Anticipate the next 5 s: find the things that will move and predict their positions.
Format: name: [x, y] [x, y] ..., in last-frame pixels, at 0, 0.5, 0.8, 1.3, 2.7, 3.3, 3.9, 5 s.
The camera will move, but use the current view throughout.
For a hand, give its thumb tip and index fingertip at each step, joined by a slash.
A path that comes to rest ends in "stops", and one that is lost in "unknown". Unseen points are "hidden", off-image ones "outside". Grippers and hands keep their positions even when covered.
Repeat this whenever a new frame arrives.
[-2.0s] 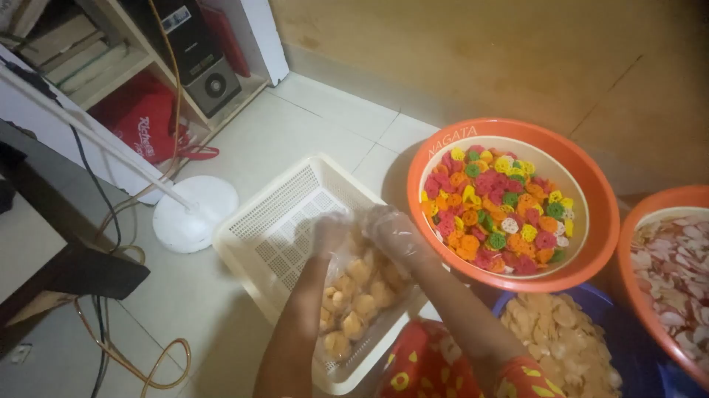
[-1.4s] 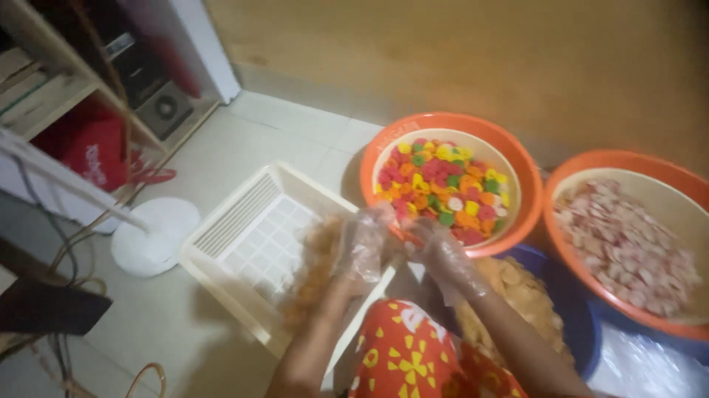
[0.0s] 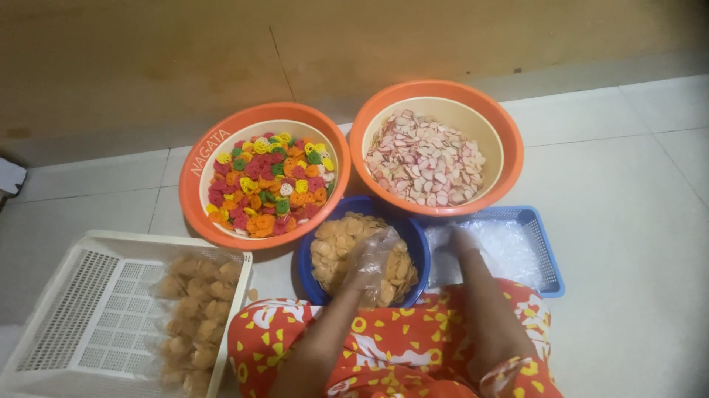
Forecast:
clear plastic bag for crackers: [448, 252] [444, 246] [447, 241] [451, 239] [381, 231] [378, 234] [365, 233] [330, 241]
left hand: [393, 242]/[391, 236] [386, 236]/[384, 240] [386, 242]/[381, 238] [380, 243]/[379, 243] [354, 230]/[362, 230] [358, 242]/[357, 239] [352, 228]/[342, 223] [321, 225]/[313, 224]
right hand: [441, 243]/[451, 229] [452, 217]/[453, 222] [456, 213]/[456, 218] [460, 215]/[468, 208] [390, 230]/[383, 220] [395, 240]/[391, 229] [372, 227]/[373, 226] [346, 257]/[350, 248]

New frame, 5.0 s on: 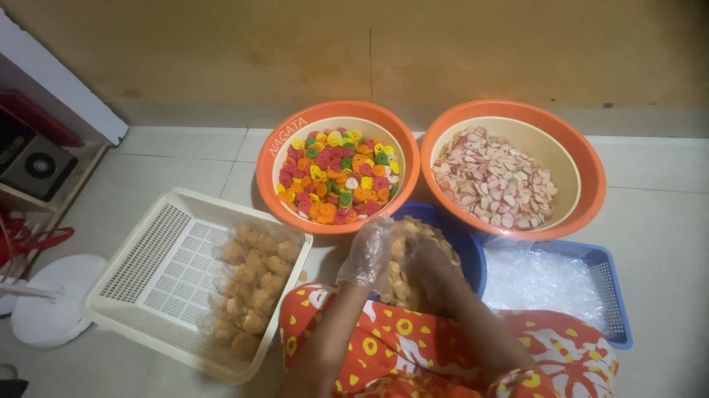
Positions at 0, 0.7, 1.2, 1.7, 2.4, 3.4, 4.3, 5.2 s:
clear plastic bag for crackers: [390, 239] [398, 237] [411, 235] [410, 238] [393, 237] [400, 237] [386, 235] [402, 237]
left hand: [385, 222]/[377, 219] [389, 224]/[383, 221] [398, 217]/[386, 222] [383, 225]/[381, 229] [370, 223]/[370, 226] [370, 227]/[374, 224] [367, 232]/[365, 232] [383, 219]/[384, 217]
right hand: [405, 257]/[410, 250] [413, 256]/[420, 257] [412, 227]/[412, 218] [420, 222]/[420, 208] [418, 286]/[422, 280] [402, 221]/[409, 212] [413, 271]/[415, 279] [402, 230]/[403, 220]

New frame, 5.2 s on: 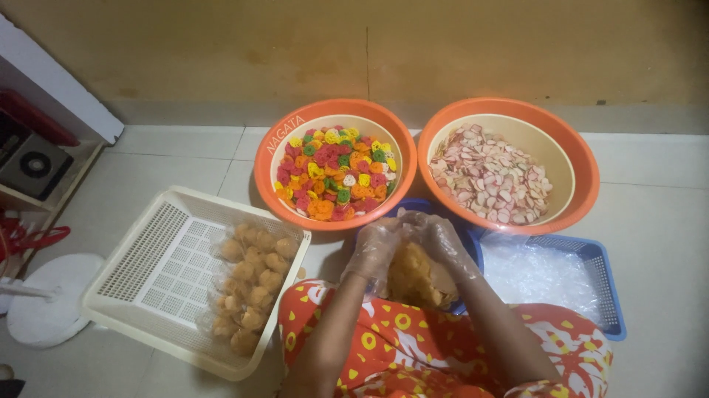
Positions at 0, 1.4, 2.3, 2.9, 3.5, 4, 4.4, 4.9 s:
clear plastic bag for crackers: [401, 237] [388, 242] [379, 243] [384, 243] stops
left hand: [382, 219]/[382, 217] [368, 234]/[373, 241] [352, 228]/[367, 235] [358, 235]/[372, 233] [362, 236]/[371, 238] [368, 234]/[376, 237] [363, 234]/[378, 234] [363, 238]/[370, 236]
right hand: [401, 229]/[402, 219] [401, 249]/[409, 246] [409, 262]/[407, 255] [428, 277]/[428, 263] [425, 222]/[428, 208] [399, 220]/[397, 216] [417, 255]/[420, 260] [416, 279]/[417, 271]

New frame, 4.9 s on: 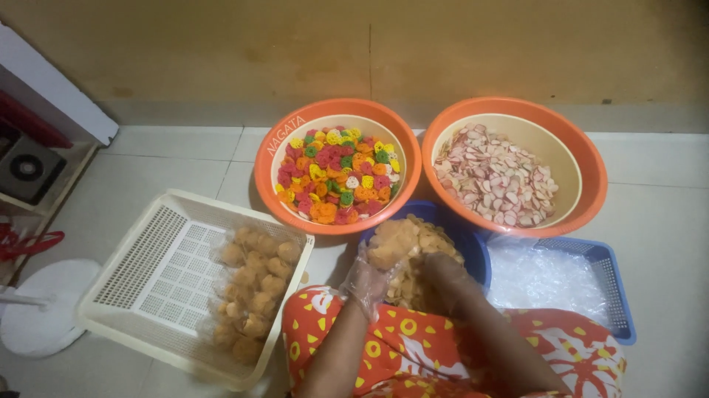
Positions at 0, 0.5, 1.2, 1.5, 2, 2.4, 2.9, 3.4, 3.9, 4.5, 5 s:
right hand: [420, 279]/[420, 271] [435, 240]/[439, 240] [423, 218]/[421, 210] [417, 258]/[418, 254] [409, 278]/[411, 260] [420, 262]/[429, 273] [403, 224]/[406, 212] [430, 234]/[429, 238] [413, 266]/[424, 271] [428, 235]/[429, 222] [416, 204]/[416, 197]

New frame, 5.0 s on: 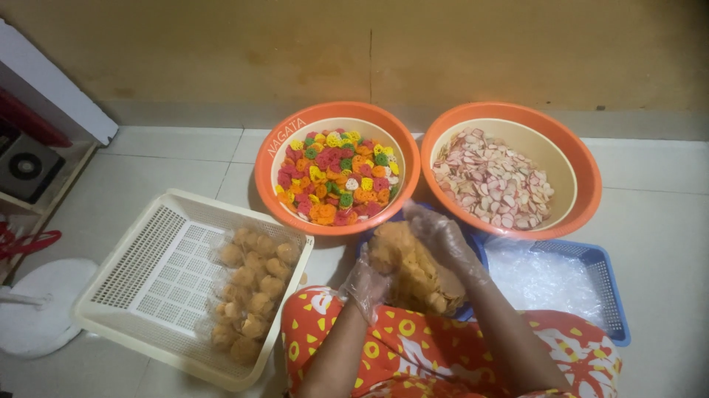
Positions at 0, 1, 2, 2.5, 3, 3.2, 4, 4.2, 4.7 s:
left hand: [365, 242]/[381, 240] [365, 241]/[372, 234] [364, 245]/[375, 235] [363, 241]/[370, 234] [368, 239]/[377, 235] [366, 240]/[375, 237] [364, 243]/[369, 239] [373, 249]/[380, 255] [364, 245]/[372, 244]
right hand: [416, 206]/[416, 199] [424, 278]/[436, 283] [416, 217]/[419, 216] [402, 275]/[405, 270] [403, 296]/[412, 273] [400, 305]/[408, 276] [424, 222]/[427, 217] [397, 216]/[397, 211] [406, 253]/[413, 244]

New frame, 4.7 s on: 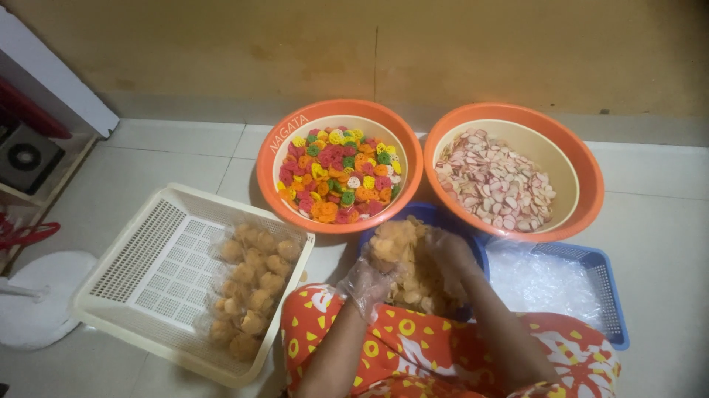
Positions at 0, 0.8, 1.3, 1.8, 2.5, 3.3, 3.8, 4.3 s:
left hand: [366, 244]/[374, 243] [368, 239]/[377, 242] [364, 239]/[375, 237] [368, 250]/[386, 239] [367, 243]/[377, 235] [362, 239]/[377, 235] [379, 233]/[395, 226] [387, 223]/[390, 235]
right hand: [409, 253]/[415, 244] [421, 271]/[423, 281] [417, 225]/[417, 211] [428, 221]/[430, 225] [424, 275]/[424, 277] [407, 247]/[406, 244] [422, 221]/[432, 231] [404, 236]/[403, 234]

